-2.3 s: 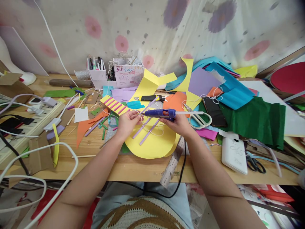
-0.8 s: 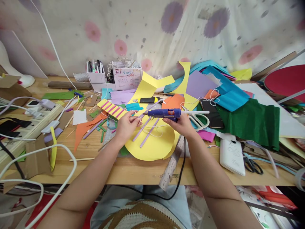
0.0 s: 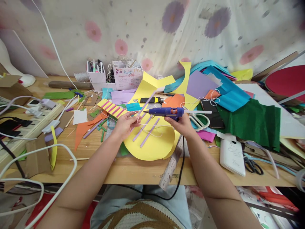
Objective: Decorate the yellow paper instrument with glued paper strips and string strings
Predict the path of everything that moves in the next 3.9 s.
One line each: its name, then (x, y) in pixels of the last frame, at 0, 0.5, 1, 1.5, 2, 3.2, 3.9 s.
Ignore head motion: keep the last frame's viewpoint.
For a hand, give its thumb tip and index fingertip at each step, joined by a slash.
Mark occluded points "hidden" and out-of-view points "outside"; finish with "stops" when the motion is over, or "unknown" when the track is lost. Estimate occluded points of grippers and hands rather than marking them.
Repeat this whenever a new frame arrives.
long purple paper strip: (147, 104) (142, 98) stops

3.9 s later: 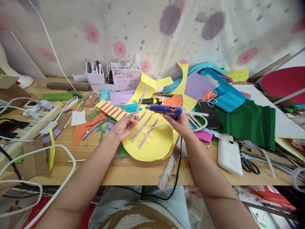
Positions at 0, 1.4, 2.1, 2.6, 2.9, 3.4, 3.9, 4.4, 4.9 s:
long purple paper strip: (142, 100) (145, 108) (143, 101) (144, 103) (145, 108) (143, 112) (145, 114) (182, 99) (160, 109)
left hand: (135, 118)/(137, 113) (140, 118)/(135, 109) (135, 115)/(131, 105) (137, 117)/(132, 106) (138, 119)/(134, 108) (141, 123)/(136, 105) (136, 115)/(127, 99) (103, 100)/(98, 100) (119, 100)/(118, 94)
right hand: (163, 115)/(165, 116) (153, 117)/(155, 119) (135, 122)/(139, 111) (140, 112)/(139, 112) (140, 111)/(143, 114) (141, 113)/(144, 116) (143, 112)/(149, 116) (177, 100)/(183, 104) (157, 109)/(163, 113)

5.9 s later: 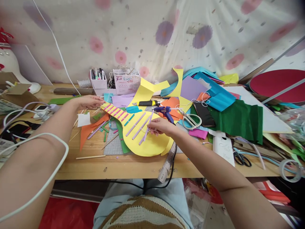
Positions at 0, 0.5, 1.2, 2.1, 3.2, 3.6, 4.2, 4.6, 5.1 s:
long purple paper strip: (149, 127) (147, 126) (148, 124) (149, 128) (149, 128) (149, 127) (145, 121) (145, 116) (146, 121)
white string: (143, 128) (143, 126) (152, 132) (154, 133) (156, 133) (155, 133) (158, 132) (155, 131) (155, 130)
left hand: (107, 101)/(106, 105) (110, 95)/(108, 96) (147, 127)/(144, 130) (147, 132)/(144, 133) (152, 132)/(150, 133) (151, 132)/(148, 133) (147, 124)/(146, 127) (146, 120)/(145, 123) (147, 123)/(146, 126)
right hand: (147, 127)/(150, 129) (146, 125)/(148, 127) (145, 125)/(148, 127) (149, 126)/(150, 125) (151, 126)/(151, 124) (150, 126)/(150, 125) (151, 119)/(151, 116) (147, 118)/(147, 119) (147, 118)/(148, 121)

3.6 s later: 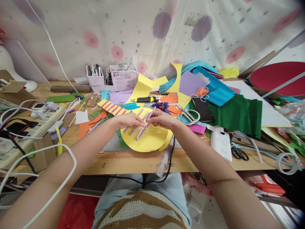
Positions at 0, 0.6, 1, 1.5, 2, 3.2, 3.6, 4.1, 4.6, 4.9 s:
blue hot glue gun: (163, 106) (163, 106) (163, 106) (163, 106) (163, 106) (171, 99) (164, 111) (161, 113) stops
long purple paper strip: (146, 123) (142, 117) (142, 112) (143, 117) (145, 118) (139, 113) stops
left hand: (148, 127)/(145, 129) (144, 119)/(143, 123) (143, 116)/(142, 119) (144, 119)/(143, 122) (147, 121)/(146, 121) (139, 115)/(143, 116) stops
right hand: (147, 122)/(148, 121) (148, 115)/(148, 112) (144, 114)/(144, 115) (144, 114)/(145, 117) (145, 114)/(147, 118) (167, 104)/(166, 105) (163, 116)/(163, 120) (159, 118)/(158, 118) stops

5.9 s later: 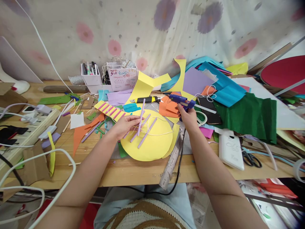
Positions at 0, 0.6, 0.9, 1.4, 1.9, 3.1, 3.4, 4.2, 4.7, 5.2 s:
blue hot glue gun: (183, 102) (171, 107) stops
long purple paper strip: (141, 117) (139, 117) (139, 117) (144, 120) (149, 133) (149, 134) (148, 134) (150, 137) stops
white string: (158, 134) (157, 134) (157, 134) (148, 131) (136, 127) (137, 131) stops
left hand: (143, 120)/(144, 119) (142, 121)/(140, 122) (142, 121)/(140, 120) (147, 126)/(146, 125) (105, 109)/(104, 112) (98, 103)/(95, 103) (97, 103)/(95, 103) (100, 102)/(98, 102) (99, 102)/(96, 102) (97, 104)/(93, 103)
right hand: (178, 104)/(177, 107) (168, 113)/(174, 110) (171, 120)/(179, 121) (142, 116)/(145, 119) (148, 127)/(153, 130) (151, 130)/(155, 138) (152, 130)/(155, 137) (155, 137)/(150, 138) (151, 141)/(150, 141) (152, 140)/(150, 141)

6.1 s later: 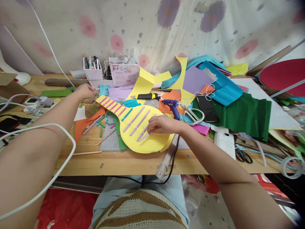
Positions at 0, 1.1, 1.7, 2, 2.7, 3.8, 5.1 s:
long purple paper strip: (149, 133) (154, 119) (114, 111) (122, 129) (147, 139) (146, 134) (149, 130)
white string: (136, 127) (151, 131) (151, 105) (159, 106) (150, 110) (140, 120) (140, 116)
left hand: (98, 96)/(94, 94) (155, 113)/(150, 113) (125, 96)/(116, 99) (134, 120)/(126, 118) (158, 130)/(150, 128) (108, 92)/(100, 93) (102, 92)/(101, 92)
right hand: (150, 132)/(149, 135) (148, 114)/(149, 116) (169, 108)/(173, 116) (175, 92)/(180, 96) (151, 120)/(154, 120) (154, 120)/(156, 121) (157, 116)/(157, 116)

